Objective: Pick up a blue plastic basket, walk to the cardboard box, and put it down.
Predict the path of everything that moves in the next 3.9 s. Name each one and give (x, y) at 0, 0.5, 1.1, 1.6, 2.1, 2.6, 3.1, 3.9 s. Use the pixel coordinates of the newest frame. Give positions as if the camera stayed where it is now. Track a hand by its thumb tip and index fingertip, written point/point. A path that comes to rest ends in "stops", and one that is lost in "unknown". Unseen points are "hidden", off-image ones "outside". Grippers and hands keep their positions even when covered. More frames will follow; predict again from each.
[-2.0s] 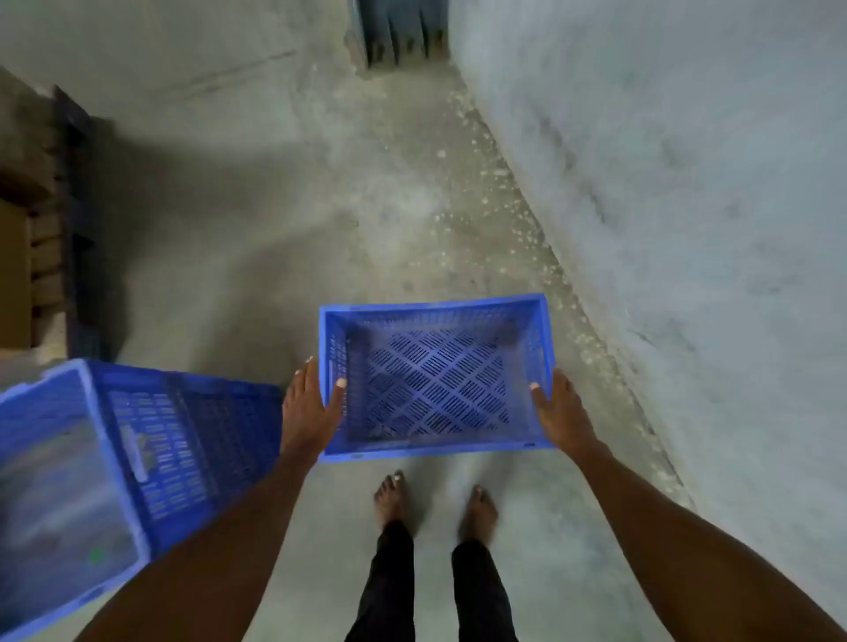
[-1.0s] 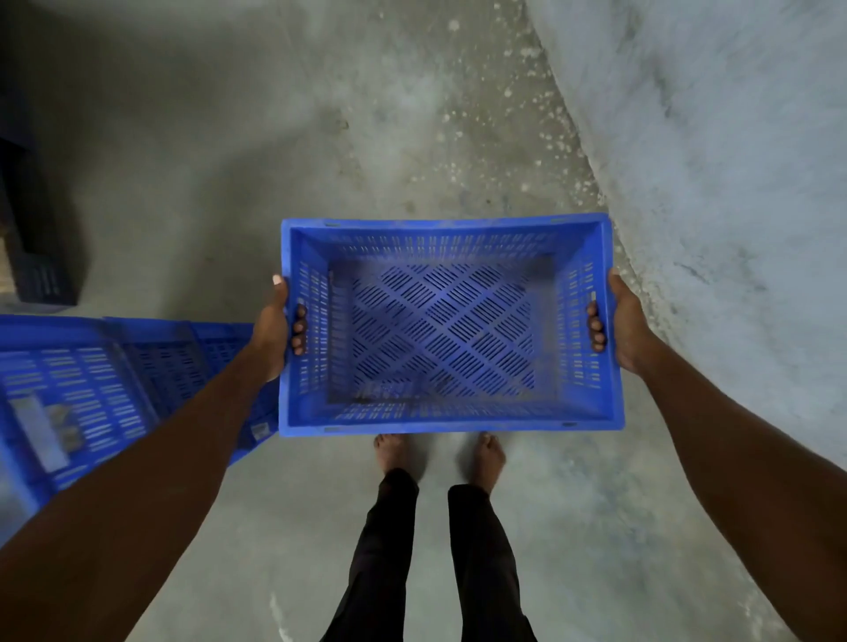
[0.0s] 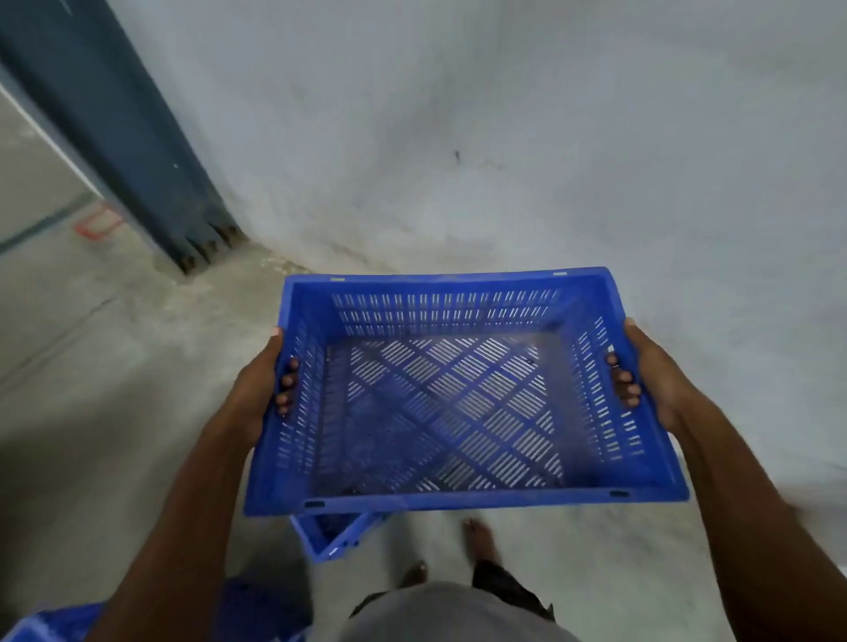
blue plastic basket: (458, 394) (779, 610) hidden hidden hidden hidden hidden hidden
left hand: (282, 326)/(292, 368) (641, 353)/(611, 398) outside unknown
right hand: (626, 319)/(615, 365) outside unknown

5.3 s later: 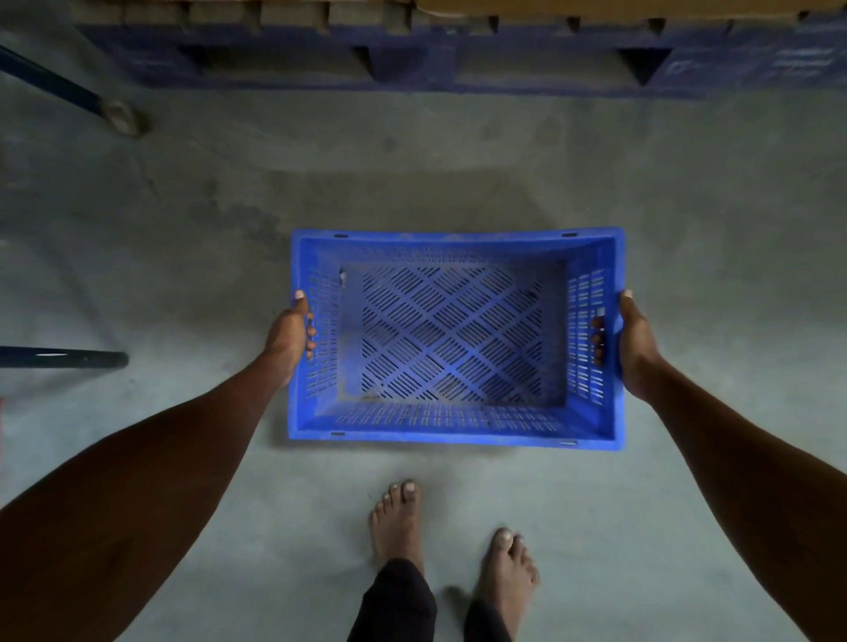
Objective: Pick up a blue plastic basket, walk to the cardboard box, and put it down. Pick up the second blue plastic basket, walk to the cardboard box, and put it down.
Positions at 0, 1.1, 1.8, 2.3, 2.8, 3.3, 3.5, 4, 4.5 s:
blue plastic basket: (457, 338) (421, 360) stops

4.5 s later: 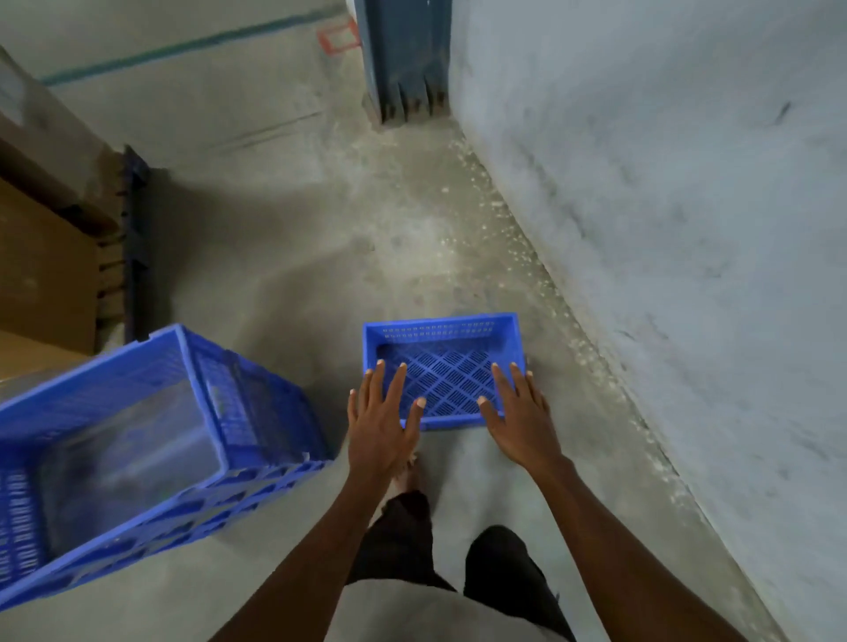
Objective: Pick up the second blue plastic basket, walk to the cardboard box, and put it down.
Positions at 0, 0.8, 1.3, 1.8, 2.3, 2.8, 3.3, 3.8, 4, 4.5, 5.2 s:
blue plastic basket: (445, 371) (445, 375) (446, 372) (453, 350) (522, 323) (672, 397) outside outside outside hidden hidden
left hand: (419, 399)/(400, 368) (358, 355)/(367, 370) (366, 344)/(378, 366) (355, 312)/(363, 339) (348, 238)/(365, 289) (553, 197)/(528, 250) outside unknown
right hand: (482, 401)/(497, 367) (513, 343)/(512, 361) (519, 334)/(509, 358) (542, 299)/(538, 327) (713, 234)/(691, 287) outside outside unknown

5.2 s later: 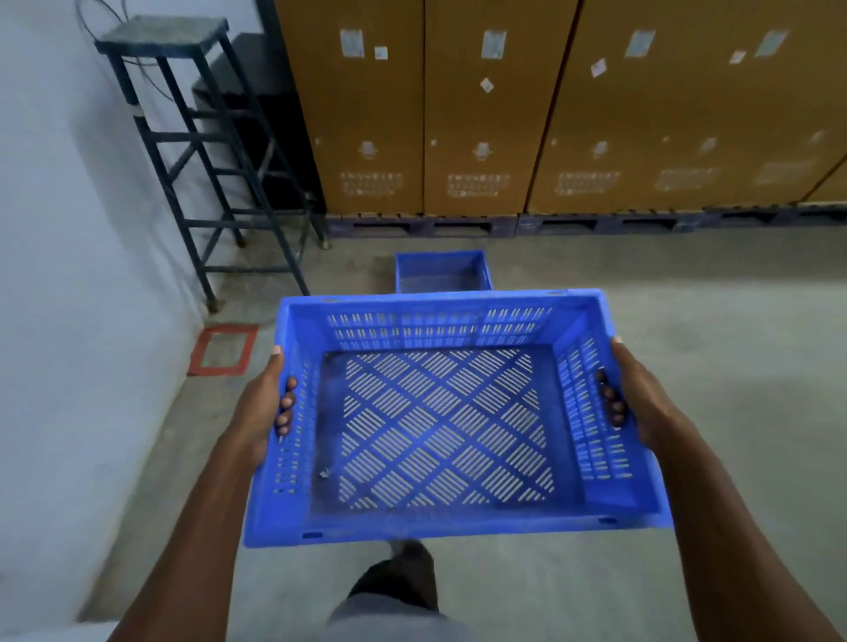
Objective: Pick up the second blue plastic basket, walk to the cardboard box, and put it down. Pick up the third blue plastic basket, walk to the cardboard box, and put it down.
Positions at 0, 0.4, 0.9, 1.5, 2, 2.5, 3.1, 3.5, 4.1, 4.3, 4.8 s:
blue plastic basket: (451, 418) (460, 240) (472, 169) (449, 194) (446, 235) (444, 244) (445, 246) (445, 247) (446, 230) stops
left hand: (281, 346)/(291, 386) (343, 189)/(348, 219) (381, 144)/(386, 165) (381, 179)/(389, 194) (390, 226)/(397, 236) (392, 236)/(399, 244) (391, 238)/(399, 247) (393, 238)/(394, 249) (413, 180)/(402, 174) (412, 157)/(397, 152) (390, 157)/(364, 155)
right hand: (613, 335)/(600, 378) (579, 206)/(568, 239) (553, 141)/(548, 167) (507, 175)/(504, 191) (493, 218)/(490, 233) (490, 231)/(485, 241) (491, 232)/(485, 243) (492, 233)/(488, 247) (467, 170)/(474, 164) (459, 142)/(464, 136) (415, 138)/(400, 134)

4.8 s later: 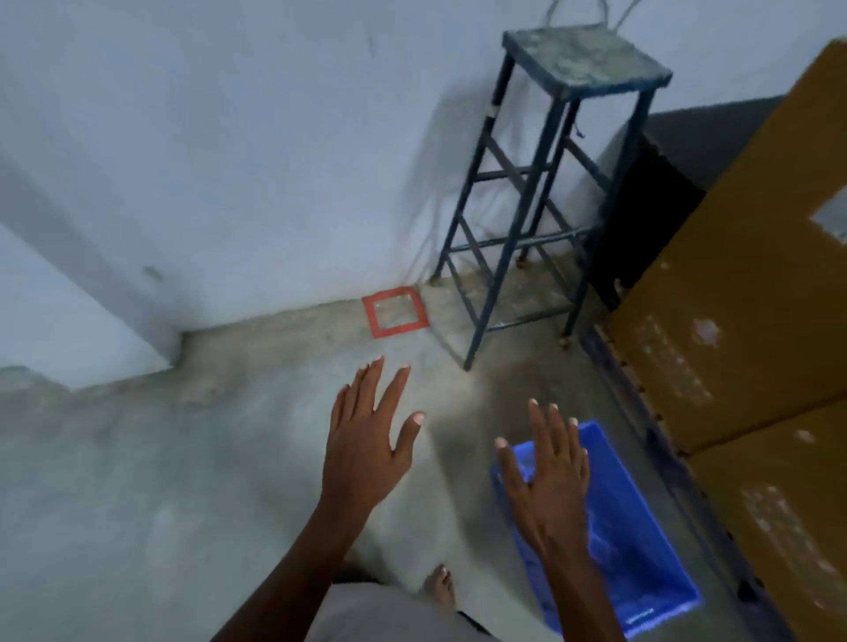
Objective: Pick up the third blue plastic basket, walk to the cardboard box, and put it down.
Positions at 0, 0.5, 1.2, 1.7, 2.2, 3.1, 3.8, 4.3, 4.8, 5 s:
left hand: (415, 413)/(402, 369) outside outside outside outside outside outside unknown
right hand: (505, 443)/(534, 403) (9, 541)/(65, 465) outside outside outside outside outside outside outside outside

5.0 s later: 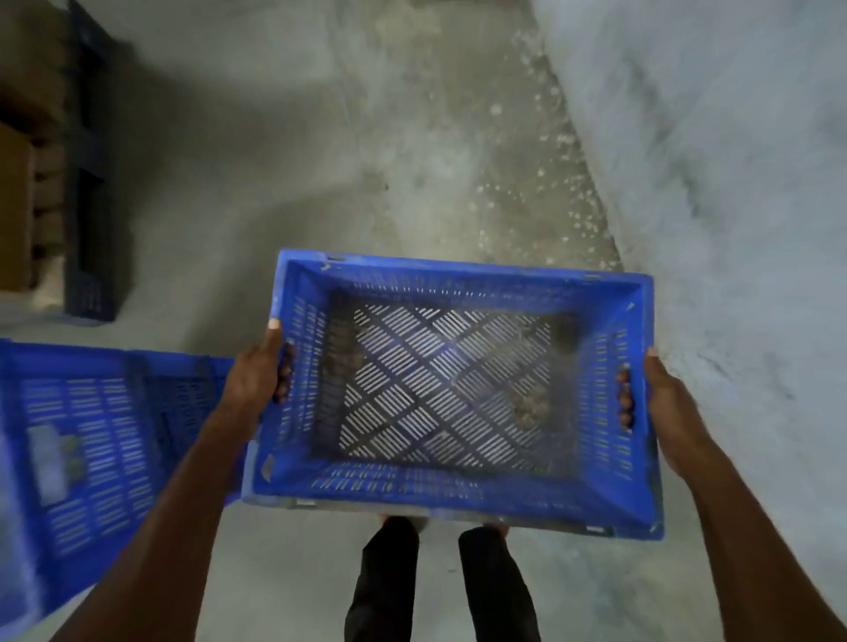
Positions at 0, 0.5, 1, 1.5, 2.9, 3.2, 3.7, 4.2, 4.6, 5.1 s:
dirty blue plastic basket: (458, 392) (646, 638) outside hidden hidden hidden hidden hidden hidden hidden
left hand: (278, 322)/(292, 365) outside unknown

